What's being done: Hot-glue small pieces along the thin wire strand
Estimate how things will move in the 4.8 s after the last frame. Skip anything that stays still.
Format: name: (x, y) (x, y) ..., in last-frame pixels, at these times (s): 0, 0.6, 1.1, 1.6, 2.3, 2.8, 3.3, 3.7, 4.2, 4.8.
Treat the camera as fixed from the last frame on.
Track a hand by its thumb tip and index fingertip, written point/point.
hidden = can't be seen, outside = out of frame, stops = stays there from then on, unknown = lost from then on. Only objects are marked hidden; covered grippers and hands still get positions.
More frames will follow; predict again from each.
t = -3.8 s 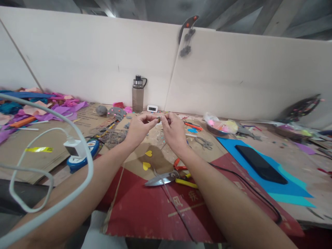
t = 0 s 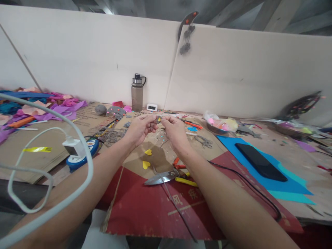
small yellow piece with grey strand attached: (159, 119) (156, 120) (144, 113) (148, 114) stops
blue hot glue gun: (185, 140) (185, 140) (185, 140) (182, 131) (178, 115) (171, 117) (169, 118) stops
left hand: (159, 117)/(159, 119) (156, 118)/(155, 122) (145, 111)/(142, 113) (147, 113)/(145, 116) stops
right hand: (162, 119)/(162, 123) (158, 122)/(158, 122) (159, 128)/(158, 137) unknown

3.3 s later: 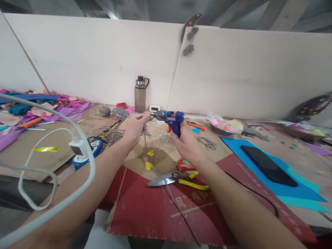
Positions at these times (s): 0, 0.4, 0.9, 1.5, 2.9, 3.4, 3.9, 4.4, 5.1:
small yellow piece with grey strand attached: (151, 116) (151, 116) (151, 116) (151, 115) (151, 116) (153, 117) (156, 119) (158, 118) (160, 119)
blue hot glue gun: (172, 120) (172, 120) (172, 120) (172, 121) (185, 122) (180, 134) (193, 139) stops
left hand: (152, 115)/(150, 118) (151, 115)/(149, 118) (151, 115)/(150, 119) (150, 115)/(148, 119) (151, 115)/(149, 119) (152, 117)/(153, 119) (154, 116)/(156, 117) (158, 117)/(157, 117) (160, 118)/(159, 119)
right hand: (174, 133)/(171, 126) (173, 132)/(171, 124) (172, 132)/(171, 124) (172, 133)/(170, 126) (184, 130)/(184, 129) (183, 128)/(188, 128) (158, 122)/(163, 119) (163, 120)/(162, 123) (164, 119)/(162, 124)

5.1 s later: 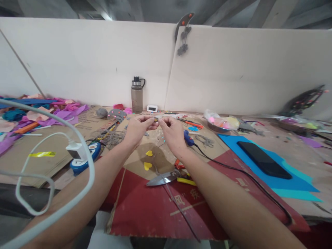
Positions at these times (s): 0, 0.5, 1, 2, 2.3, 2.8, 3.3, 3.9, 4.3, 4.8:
small yellow piece with grey strand attached: (156, 120) (154, 119) (155, 119) (155, 121) (156, 121) (158, 123) (158, 125) (160, 126) (158, 128) (141, 117)
left hand: (157, 118)/(155, 119) (154, 118)/(153, 121) (156, 119)/(155, 119) (156, 120)/(154, 123) (157, 119)/(156, 124) (157, 122)/(157, 122) (157, 126)/(156, 128) (159, 126)/(159, 128) (159, 129)/(158, 130) (139, 114)/(139, 115)
right hand: (160, 120)/(159, 124) (157, 121)/(157, 125) (159, 120)/(159, 124) (158, 121)/(158, 122) (159, 120)/(158, 123) (163, 123)/(162, 125) (160, 125)/(158, 125) (162, 125)/(162, 128) (160, 127)/(160, 129) (159, 124)/(157, 129)

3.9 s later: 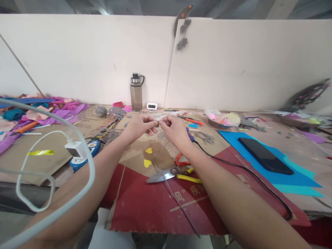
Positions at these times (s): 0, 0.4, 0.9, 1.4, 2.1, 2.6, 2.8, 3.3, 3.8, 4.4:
small yellow piece with grey strand attached: (159, 123) (157, 125) (140, 115) (118, 107) (115, 107) (139, 110) (144, 110) (145, 112) (148, 113) (149, 114)
blue hot glue gun: (190, 136) (190, 136) (190, 136) (190, 136) (190, 136) (176, 130) (180, 126) (177, 113) (171, 117) (170, 119)
left hand: (158, 123)/(158, 126) (158, 126)/(157, 128) (138, 111)/(138, 112) (114, 103)/(112, 105) (113, 103)/(110, 104) (140, 107)/(139, 110) (144, 108)/(143, 111) (145, 111)/(143, 116) (149, 112)/(147, 116) (150, 112)/(148, 117)
right hand: (161, 122)/(161, 125) (160, 124)/(160, 126) (157, 121)/(156, 126) (191, 103)/(187, 107) (191, 145)/(189, 146) (177, 132)/(183, 134) (180, 130)/(182, 132) (173, 124)/(173, 122) (169, 128)/(168, 124) (169, 129)/(169, 126)

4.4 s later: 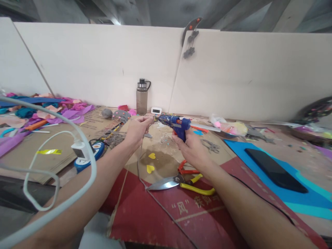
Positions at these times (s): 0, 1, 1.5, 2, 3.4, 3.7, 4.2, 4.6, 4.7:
small yellow piece with grey strand attached: (155, 118) (154, 118) (152, 118) (156, 119) (162, 124) stops
blue hot glue gun: (177, 125) (178, 125) (183, 124) (184, 137) (197, 144) stops
left hand: (156, 117)/(154, 122) (156, 117)/(153, 123) (153, 117)/(150, 122) (156, 120)/(155, 121) (162, 123)/(160, 123) stops
right hand: (175, 135)/(174, 131) (174, 135)/(174, 131) (178, 132)/(179, 129) (183, 135)/(190, 136) (165, 123)/(164, 128) (166, 123)/(166, 130) stops

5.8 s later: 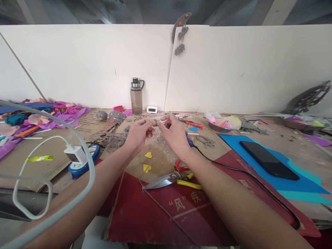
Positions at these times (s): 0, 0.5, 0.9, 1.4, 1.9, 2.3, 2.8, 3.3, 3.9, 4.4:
small yellow piece with grey strand attached: (156, 122) (158, 125) (155, 122) (157, 123) (160, 123) (158, 125) (140, 114) (145, 118) stops
blue hot glue gun: (189, 140) (189, 140) (189, 140) (189, 140) (189, 140) (189, 140) (189, 140) (177, 135) (171, 118) (167, 121)
left hand: (157, 121)/(154, 126) (161, 125)/(158, 126) (157, 121)/(153, 123) (157, 122)/(154, 125) (160, 123)/(159, 126) (158, 124)/(156, 127) (141, 114)/(141, 116) (146, 116)/(144, 120) stops
right hand: (159, 122)/(161, 123) (160, 124)/(160, 128) (161, 125)/(161, 125) (161, 124)/(162, 126) (162, 124)/(161, 126) (161, 126)/(160, 127) (151, 135)/(150, 143) (180, 138)/(185, 140) (169, 128)/(168, 124) (165, 130)/(165, 124)

